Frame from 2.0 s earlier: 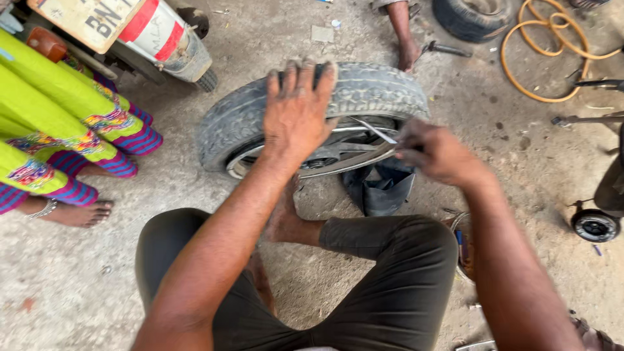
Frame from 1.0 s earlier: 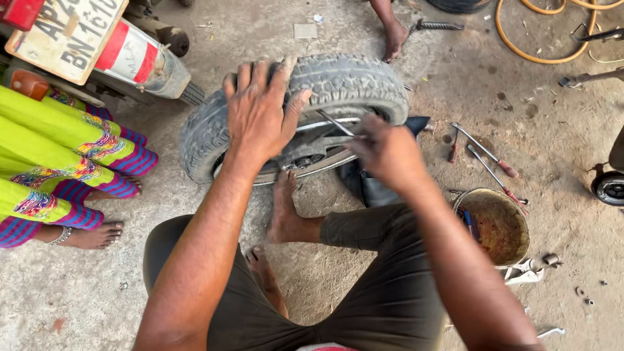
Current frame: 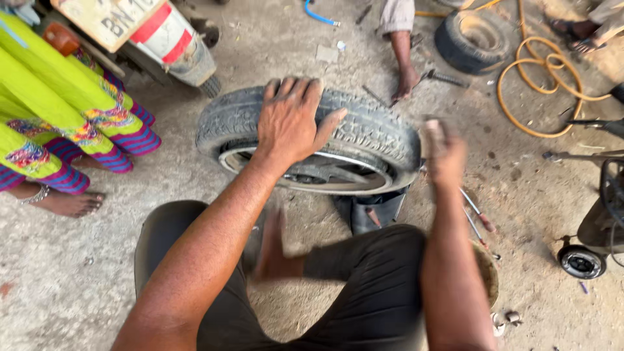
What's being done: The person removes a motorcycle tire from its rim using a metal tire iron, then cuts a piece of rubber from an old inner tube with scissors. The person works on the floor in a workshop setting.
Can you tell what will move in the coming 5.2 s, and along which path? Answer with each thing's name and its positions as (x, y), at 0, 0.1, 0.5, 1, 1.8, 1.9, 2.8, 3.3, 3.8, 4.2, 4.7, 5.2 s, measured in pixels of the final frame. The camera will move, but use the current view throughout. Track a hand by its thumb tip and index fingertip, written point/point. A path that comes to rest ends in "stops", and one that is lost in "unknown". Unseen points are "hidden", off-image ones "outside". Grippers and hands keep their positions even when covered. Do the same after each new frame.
motorcycle wheel with worn tire: (308, 141) (309, 137) (289, 154) (325, 176) (306, 165) (308, 169) (319, 196) (324, 201) (327, 199) (327, 199) (326, 186) (325, 183)
black inner tube with blue stripe: hidden hidden (339, 177) (365, 179) (366, 225) (384, 216) (408, 223) stops
left hand: (339, 111)/(314, 84) (334, 102)/(313, 75) (264, 75)/(265, 83) (320, 130)/(317, 138) (295, 132)/(304, 130) (298, 137)/(306, 134) (314, 182)/(316, 173) (314, 187)/(315, 189) (321, 187)/(318, 190) (321, 185)/(316, 188) (318, 162)/(317, 157) (296, 174)/(296, 172)
right hand: (428, 127)/(429, 124) (418, 124)/(412, 123) (356, 225)/(352, 233) (329, 191)/(316, 187) (422, 194)/(421, 211) (440, 190)/(445, 208) (378, 187)/(340, 172) (378, 190)/(347, 176) (373, 199)/(347, 183) (375, 198)/(350, 182) (381, 191)/(351, 163) (341, 209)/(313, 190)

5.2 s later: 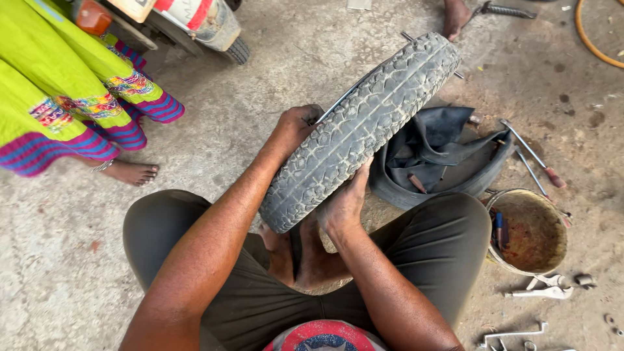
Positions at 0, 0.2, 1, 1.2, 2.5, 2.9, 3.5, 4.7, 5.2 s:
motorcycle wheel with worn tire: (359, 134) (366, 148) (350, 106) (357, 112) (337, 111) (337, 115) (330, 122) (327, 126) (326, 127)
left hand: (328, 127)/(328, 125) (334, 143)/(337, 144) (294, 100)/(300, 88) (305, 107)/(310, 97) (284, 106)/(287, 98) (286, 105)/(289, 98) (294, 105)/(296, 107) (282, 99)/(284, 94) (281, 102)/(283, 97)
right hand: (376, 158)/(347, 142) (379, 179)/(354, 163) (345, 132)/(309, 135) (395, 100)/(351, 88) (301, 165)/(284, 148) (355, 128)/(324, 117) (300, 175)/(280, 156) (363, 121)/(328, 109) (329, 135)/(300, 128)

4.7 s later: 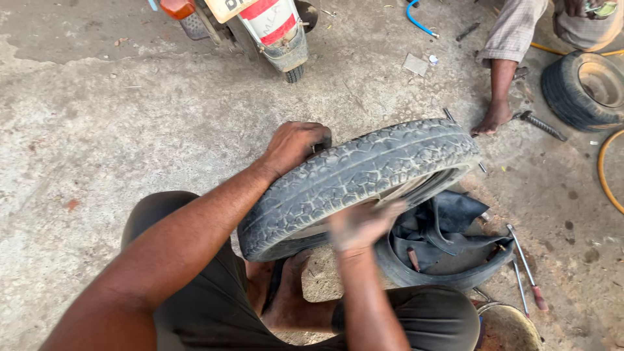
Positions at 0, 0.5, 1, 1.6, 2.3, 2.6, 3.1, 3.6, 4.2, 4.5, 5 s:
motorcycle wheel with worn tire: (358, 189) (357, 191) (358, 192) (347, 195) (351, 184) (349, 184) (346, 185) (342, 200) (336, 180) (337, 183) (331, 181)
left hand: (324, 146)/(328, 143) (322, 150)/(326, 146) (331, 145)/(336, 145) (340, 161)/(351, 158) (322, 149)/(322, 144) (325, 149)/(321, 143) (325, 148)/(324, 149) (321, 170)/(329, 174) (294, 149)/(291, 140) stops
right hand: (396, 203)/(363, 171) (360, 203)/(329, 178) (329, 222)/(318, 195) (392, 209)/(348, 182) (391, 204)/(351, 162) (363, 208)/(321, 171) (293, 226)/(295, 207) (386, 212)/(354, 182) (280, 217)/(269, 213) (334, 185)/(305, 171) (288, 210)/(275, 196)

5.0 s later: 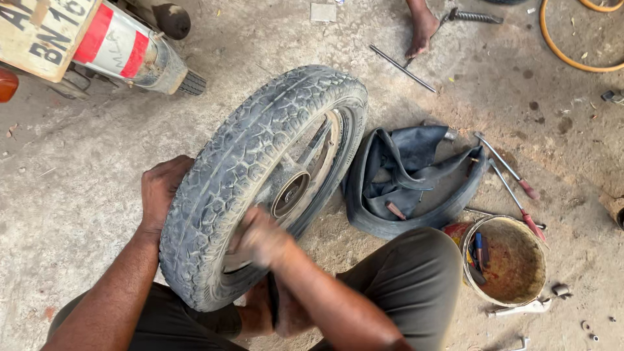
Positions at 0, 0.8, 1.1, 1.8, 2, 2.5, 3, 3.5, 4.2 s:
motorcycle wheel with worn tire: (265, 187) (274, 185) (288, 194) (269, 191) (278, 193) (275, 187) (277, 186) (294, 203) (280, 188)
left hand: (210, 179)/(202, 170) (217, 160)/(217, 146) (249, 177)/(256, 179) (219, 181)/(219, 165) (227, 178)/(227, 168) (218, 171)/(217, 159) (221, 169)/(223, 158) (262, 175)/(269, 187) (228, 173)/(235, 161)
right hand: (234, 236)/(220, 225) (219, 288)/(214, 267) (235, 297)/(240, 243) (252, 231)/(234, 222) (310, 173)/(268, 161) (280, 209)/(243, 192) (296, 188)/(257, 184) (250, 297)/(247, 234) (266, 208)/(250, 194)

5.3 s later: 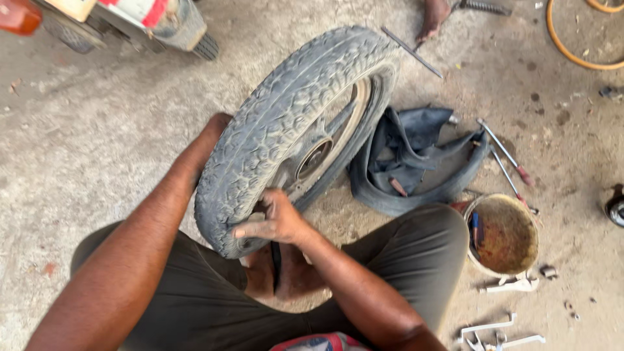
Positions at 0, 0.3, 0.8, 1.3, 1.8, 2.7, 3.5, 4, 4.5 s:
motorcycle wheel with worn tire: (297, 141) (305, 165) (294, 141) (241, 126) (267, 118) (266, 156) stops
left hand: (254, 133)/(259, 138) (268, 140)/(278, 131) (248, 131)/(250, 120) (182, 40)/(192, 38) (184, 77)/(197, 65) (195, 185)/(197, 190) (271, 216)/(269, 199) (252, 229)/(249, 213) (266, 228)/(266, 210)
right hand: (244, 235)/(241, 199) (337, 163)/(309, 136) (283, 180)/(257, 171) (300, 151)/(297, 162) (324, 200)/(336, 172) (264, 239)/(285, 222) (463, 221)/(467, 227) (377, 193)/(382, 178) (444, 239)/(456, 232)

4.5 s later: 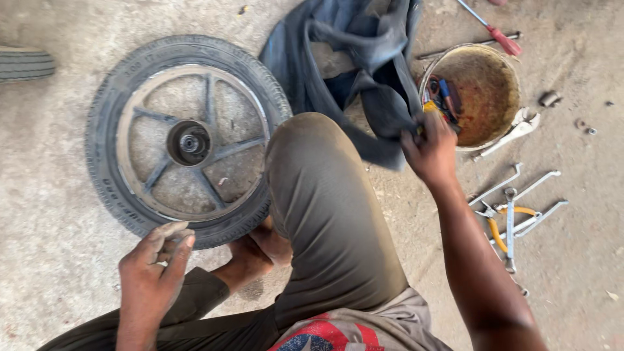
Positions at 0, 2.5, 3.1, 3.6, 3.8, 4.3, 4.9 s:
black inner tube with blue stripe: (346, 83) (154, 20) stops
old flat piece of inner tube rubber: (324, 18) (324, 18) (324, 18) (324, 18) (324, 18) (324, 18) (338, 84)
small yellow tool bucket: (471, 97) (471, 97) (449, 113) (438, 140) (427, 145) stops
orange-handled scissors: hidden hidden hidden hidden hidden (467, 86) (368, 137)
left hand: (191, 239)/(182, 221) (206, 266)/(194, 237) (213, 261)/(201, 234) (221, 254)/(209, 230) (214, 256)/(202, 234) (224, 261)/(212, 233) (215, 264)/(203, 234)
right hand: (400, 135)/(410, 121) outside (428, 162)/(430, 153) (397, 112)/(404, 116) (409, 111)/(411, 103) (454, 77)/(456, 67) (333, 103)/(329, 114)

